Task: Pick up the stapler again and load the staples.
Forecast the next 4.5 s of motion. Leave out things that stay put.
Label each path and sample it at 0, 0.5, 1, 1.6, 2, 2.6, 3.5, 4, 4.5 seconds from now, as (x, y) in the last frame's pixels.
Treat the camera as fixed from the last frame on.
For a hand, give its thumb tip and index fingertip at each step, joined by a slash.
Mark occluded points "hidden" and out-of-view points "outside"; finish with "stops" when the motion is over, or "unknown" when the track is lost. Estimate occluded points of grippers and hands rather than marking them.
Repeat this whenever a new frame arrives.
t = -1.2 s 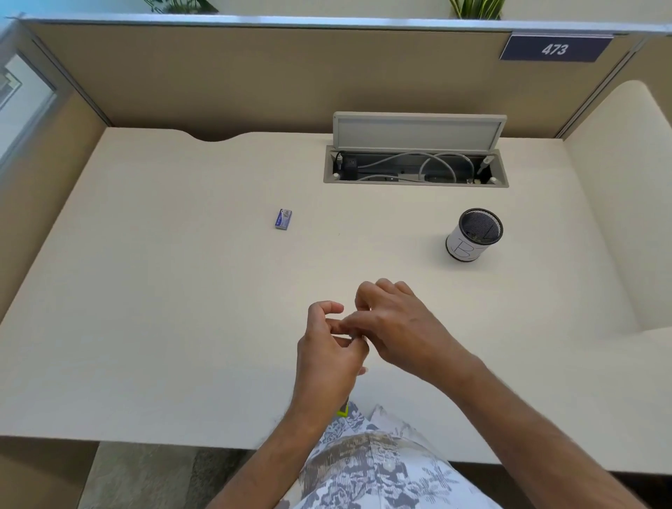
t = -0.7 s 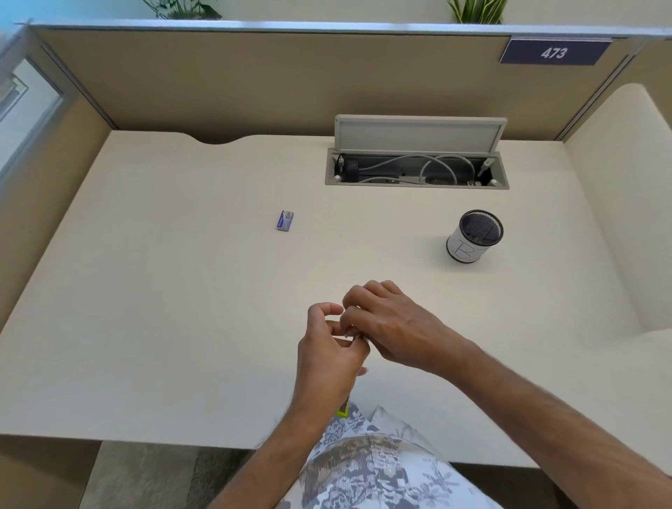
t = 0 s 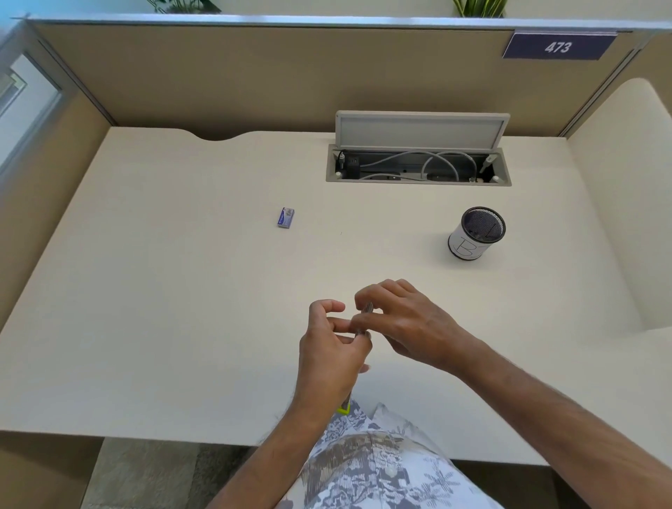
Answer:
small green and metal stapler: (357, 348) (357, 349) (358, 349) (357, 349) (357, 348) (371, 351) (361, 344) (367, 340) (364, 337)
left hand: (366, 329)/(345, 305) (368, 330)/(345, 305) (370, 330)/(346, 306) (369, 327)/(343, 304) (371, 324)/(342, 304) (379, 337)/(379, 340) (369, 321)/(371, 325) (377, 318)/(374, 319) (372, 318)/(372, 319)
right hand: (379, 314)/(357, 321) (382, 307)/(360, 319) (374, 313)/(360, 315) (378, 313)/(360, 315) (362, 312)/(368, 307) (368, 312)/(363, 317) (369, 318)/(367, 310) (373, 299)/(367, 298) (368, 313)/(365, 293)

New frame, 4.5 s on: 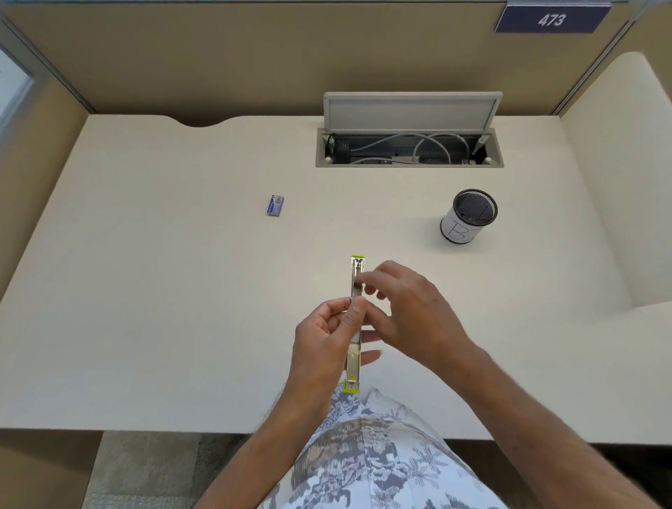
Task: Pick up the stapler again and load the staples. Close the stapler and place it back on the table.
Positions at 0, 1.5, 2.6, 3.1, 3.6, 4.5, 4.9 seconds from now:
small green and metal stapler: (355, 324) (359, 320) (345, 229) (349, 227) (349, 221) (347, 235) (351, 243)
left hand: (362, 305)/(363, 305) (339, 325)/(356, 325) (350, 220)/(339, 214) (354, 219)/(328, 203) (351, 216)/(333, 198) (358, 232)/(333, 228) (358, 246)/(342, 250)
right hand: (358, 299)/(356, 280) (376, 269)/(370, 271) (380, 273)/(378, 264) (379, 277)/(379, 267) (377, 277)/(377, 266) (368, 261)/(367, 249) (375, 263)/(375, 250)

